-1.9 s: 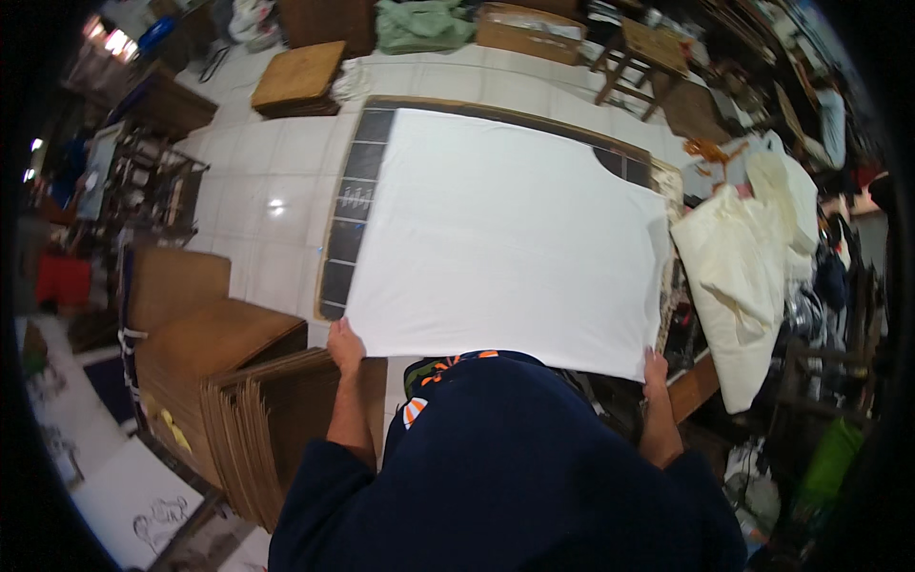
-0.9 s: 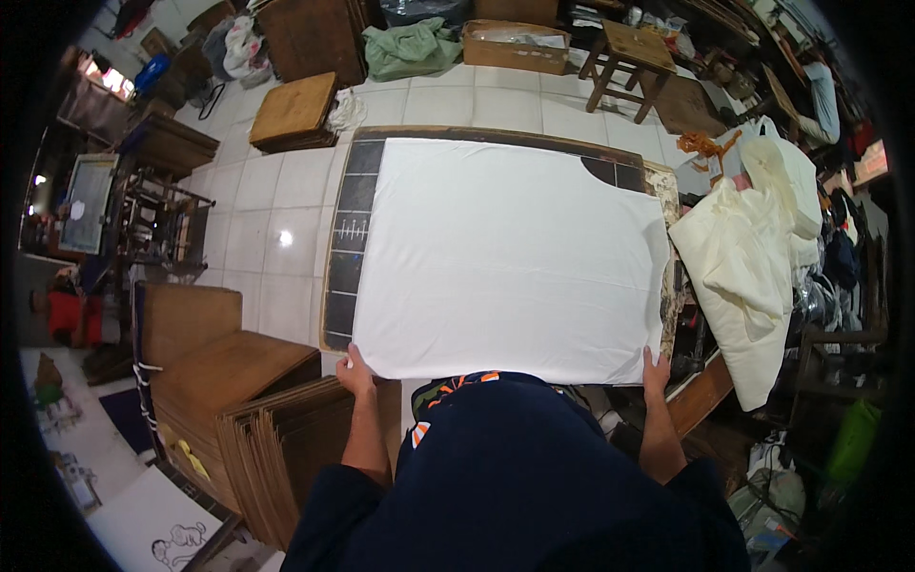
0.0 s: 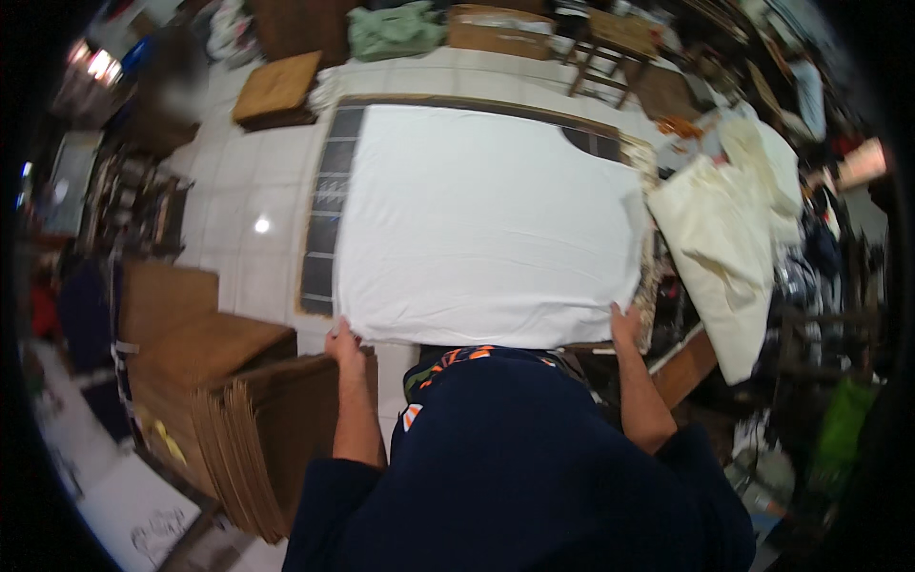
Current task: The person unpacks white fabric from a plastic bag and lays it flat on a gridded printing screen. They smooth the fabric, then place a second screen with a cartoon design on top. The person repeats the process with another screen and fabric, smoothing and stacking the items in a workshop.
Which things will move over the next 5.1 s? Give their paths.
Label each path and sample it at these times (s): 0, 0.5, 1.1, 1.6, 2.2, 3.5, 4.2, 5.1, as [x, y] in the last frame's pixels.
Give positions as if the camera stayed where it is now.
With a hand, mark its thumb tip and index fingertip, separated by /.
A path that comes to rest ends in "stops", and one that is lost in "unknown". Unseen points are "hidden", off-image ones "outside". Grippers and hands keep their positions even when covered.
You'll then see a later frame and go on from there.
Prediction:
plain white fabric piece: [489, 225] [513, 239] [518, 226] [487, 218] [437, 286] [221, 494] [172, 495] [169, 501]
dark gridded board: [472, 217] [478, 222] [484, 212] [489, 198] [471, 195] [290, 346] [188, 458] [198, 435]
left hand: [342, 316]/[339, 322] [334, 310]/[329, 320] [330, 306]/[335, 313] [332, 305]/[341, 294] [298, 303]/[300, 285] [228, 466]/[224, 449] [226, 555]/[219, 544] [219, 493]/[217, 480]
right hand: [612, 303]/[623, 306] [619, 292]/[622, 296] [639, 282]/[630, 275] [695, 236]/[684, 221] [741, 211]/[704, 194] [575, 240]/[559, 190] [270, 422]/[266, 389] [364, 312]/[359, 271]

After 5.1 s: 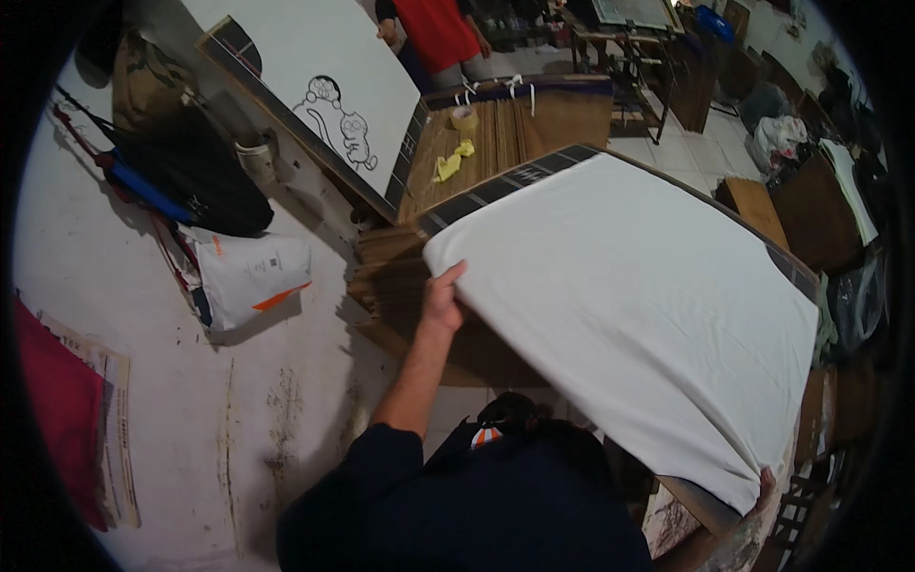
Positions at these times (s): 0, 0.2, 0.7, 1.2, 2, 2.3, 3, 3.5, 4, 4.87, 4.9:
plain white fabric piece: [643, 315] [714, 370] [735, 494] [722, 493] stops
dark gridded board: [633, 307] [704, 359] [734, 478] [723, 473] stops
board with cartoon-printed white fabric: [326, 83] [326, 83] [326, 83] [326, 83] [326, 83] [336, 80] [395, 74] [586, 162] [767, 319] [778, 496] [778, 495]
left hand: [464, 263]/[469, 253] [581, 289]/[584, 281] [687, 430]/[686, 422] [652, 443]/[643, 434] [331, 139]/[318, 157] [284, 101]/[295, 114] [227, 48]/[238, 64] outside unknown
right hand: [757, 484]/[773, 471] [767, 537]/[776, 534] [717, 536]/[718, 538] [699, 511]/[699, 514] [677, 533]/[674, 537] [655, 561]/[651, 566] [696, 464]/[702, 457] [722, 360]/[727, 351] [726, 477]/[730, 445] outside outside

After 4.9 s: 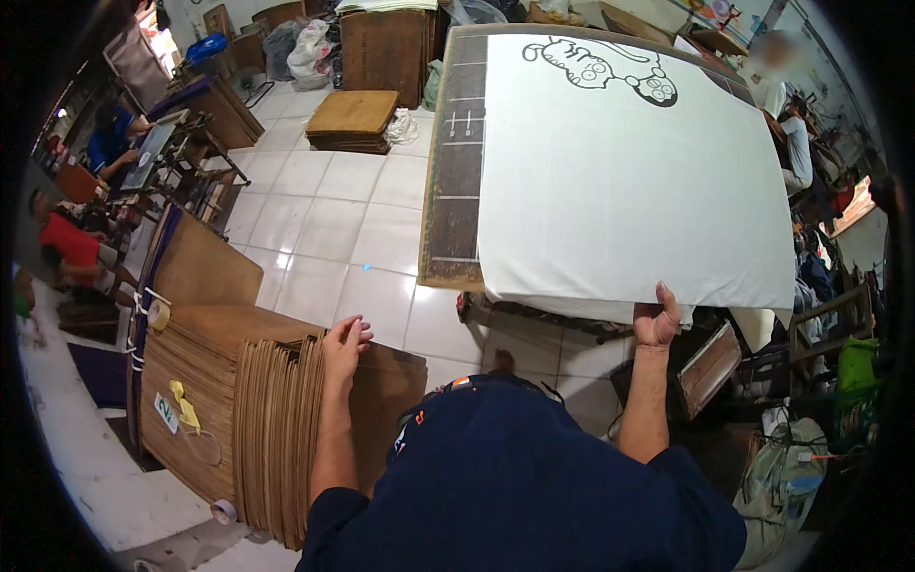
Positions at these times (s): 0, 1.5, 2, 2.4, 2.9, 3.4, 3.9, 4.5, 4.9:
plain white fabric piece: [579, 227] [579, 227] [579, 227] [615, 255] [623, 262] [495, 272] [533, 291] [526, 385] [499, 462]
dark gridded board: [552, 234] [552, 234] [552, 234] [552, 234] [552, 234] [638, 238] [647, 258] [661, 277] [614, 285]
board with cartoon-printed white fabric: [605, 172] [263, 454] stops
left hand: [355, 322]/[359, 318] [351, 540]/[342, 532] [402, 513]/[405, 504] [465, 312]/[440, 317] [488, 305]/[472, 313] [343, 264]/[343, 244] [530, 403]/[529, 392] [470, 498]/[466, 486] [470, 478]/[470, 465]
right hand: [662, 285]/[659, 271] [322, 389]/[321, 389] [599, 350]/[595, 357] [677, 329]/[677, 331] [700, 330]/[704, 335] [685, 334]/[694, 331] [685, 339]/[670, 340] [636, 355]/[624, 353] [531, 389]/[519, 389]

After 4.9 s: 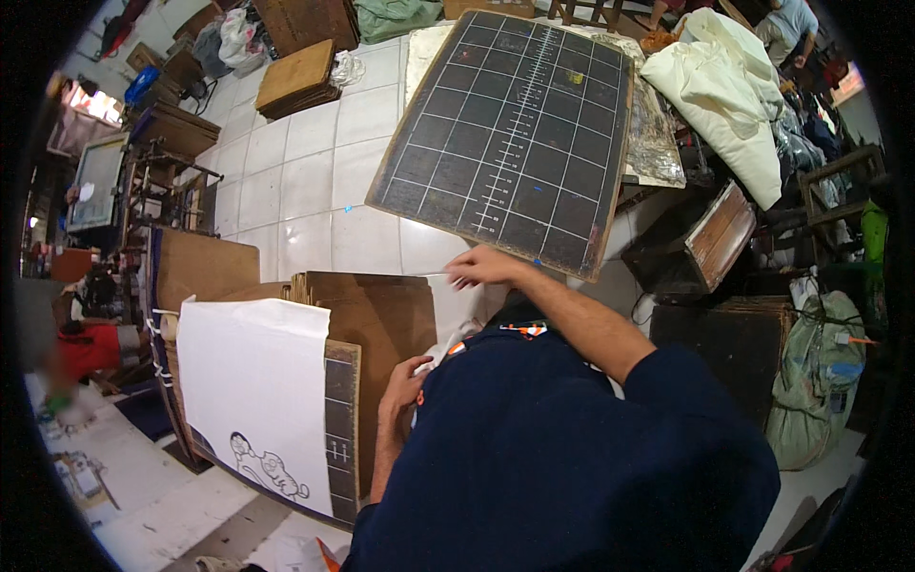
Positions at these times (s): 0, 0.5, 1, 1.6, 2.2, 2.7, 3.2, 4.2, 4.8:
plain white fabric piece: [450, 350] [462, 308] [447, 287] [378, 327] [384, 289] hidden hidden [379, 212] hidden
dark gridded board: [515, 136] [514, 124] [510, 97] [515, 137] [500, 112] stops
board with cartoon-printed white fabric: [265, 400] [265, 400] [265, 400] [265, 400] [265, 400] [265, 388] [266, 296] [212, 308] [234, 301]
left hand: [431, 373]/[432, 361] [439, 337]/[439, 328] [409, 329]/[410, 320] [390, 328]/[393, 321] [330, 323]/[323, 316] [341, 414]/[347, 409] [274, 446]/[277, 438] [317, 451]/[317, 431] [281, 445]/[292, 454]
right hand: [457, 265]/[451, 270] [604, 191]/[599, 204] [505, 177]/[497, 184] [478, 184]/[464, 190] [375, 264]/[375, 267] [382, 324]/[394, 322] [288, 193]/[287, 199] [317, 299]/[323, 306] [272, 157]/[288, 179]

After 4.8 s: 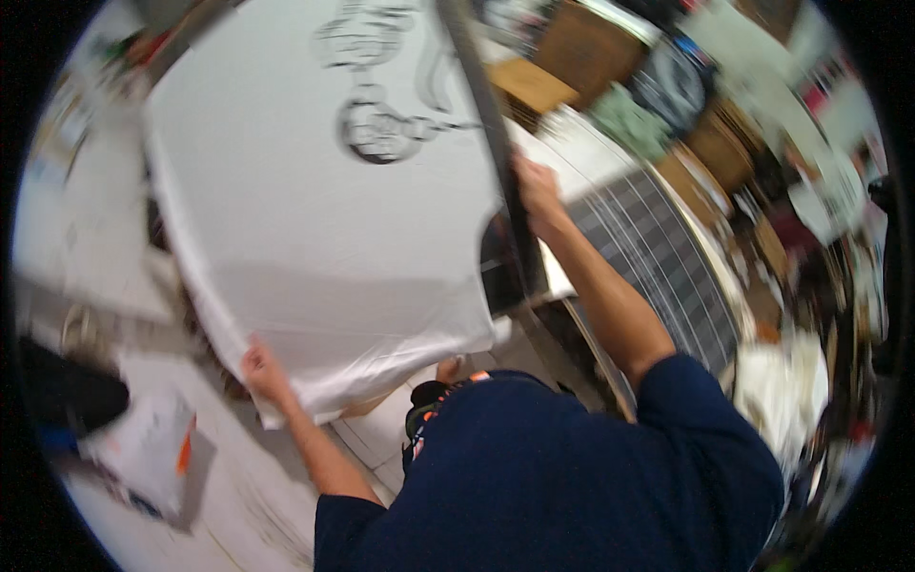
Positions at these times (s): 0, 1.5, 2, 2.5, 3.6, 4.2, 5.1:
plain white fabric piece: hidden hidden [748, 445] [764, 458] [794, 314] [743, 276] [673, 296]
dark gridded board: [650, 272] [650, 272] [650, 272] [640, 284] [662, 286] stops
board with cartoon-printed white fabric: [343, 200] [334, 241] stops
left hand: [255, 342]/[252, 355] [514, 314]/[503, 300] [522, 282]/[506, 279] [502, 238]/[499, 240] [846, 185]/[845, 169] [679, 20]/[667, 1] [532, 234]/[550, 231]

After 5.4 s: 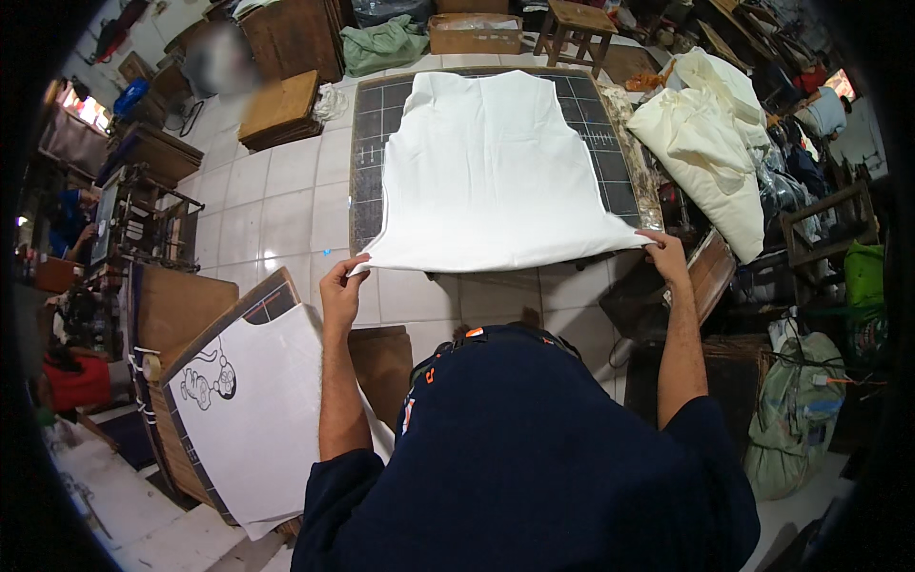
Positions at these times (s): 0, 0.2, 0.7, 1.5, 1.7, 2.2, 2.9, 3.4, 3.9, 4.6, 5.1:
plain white fabric piece: [489, 179] [488, 180] [480, 165] [537, 89] [509, 74] [503, 82] [500, 136] [495, 100] [479, 34] [483, 121] [492, 131]
left hand: [360, 267]/[366, 257] [358, 265]/[367, 258] [356, 256]/[366, 251] [308, 162]/[323, 163] [343, 156]/[356, 148] [390, 92]/[408, 80] [237, 148]/[259, 124] [303, 44]/[314, 41] [295, 71]/[306, 63] [368, 154]/[359, 162] [363, 176]/[365, 187]
right hand: [648, 248]/[639, 234] [645, 250]/[641, 237] [679, 214]/[670, 205] [662, 20]/[664, 28] outside [524, 114]/[488, 114] [710, 174]/[701, 172] [652, 37]/[641, 37] [655, 61]/[649, 59] [613, 129]/[617, 134] [632, 162]/[635, 165]

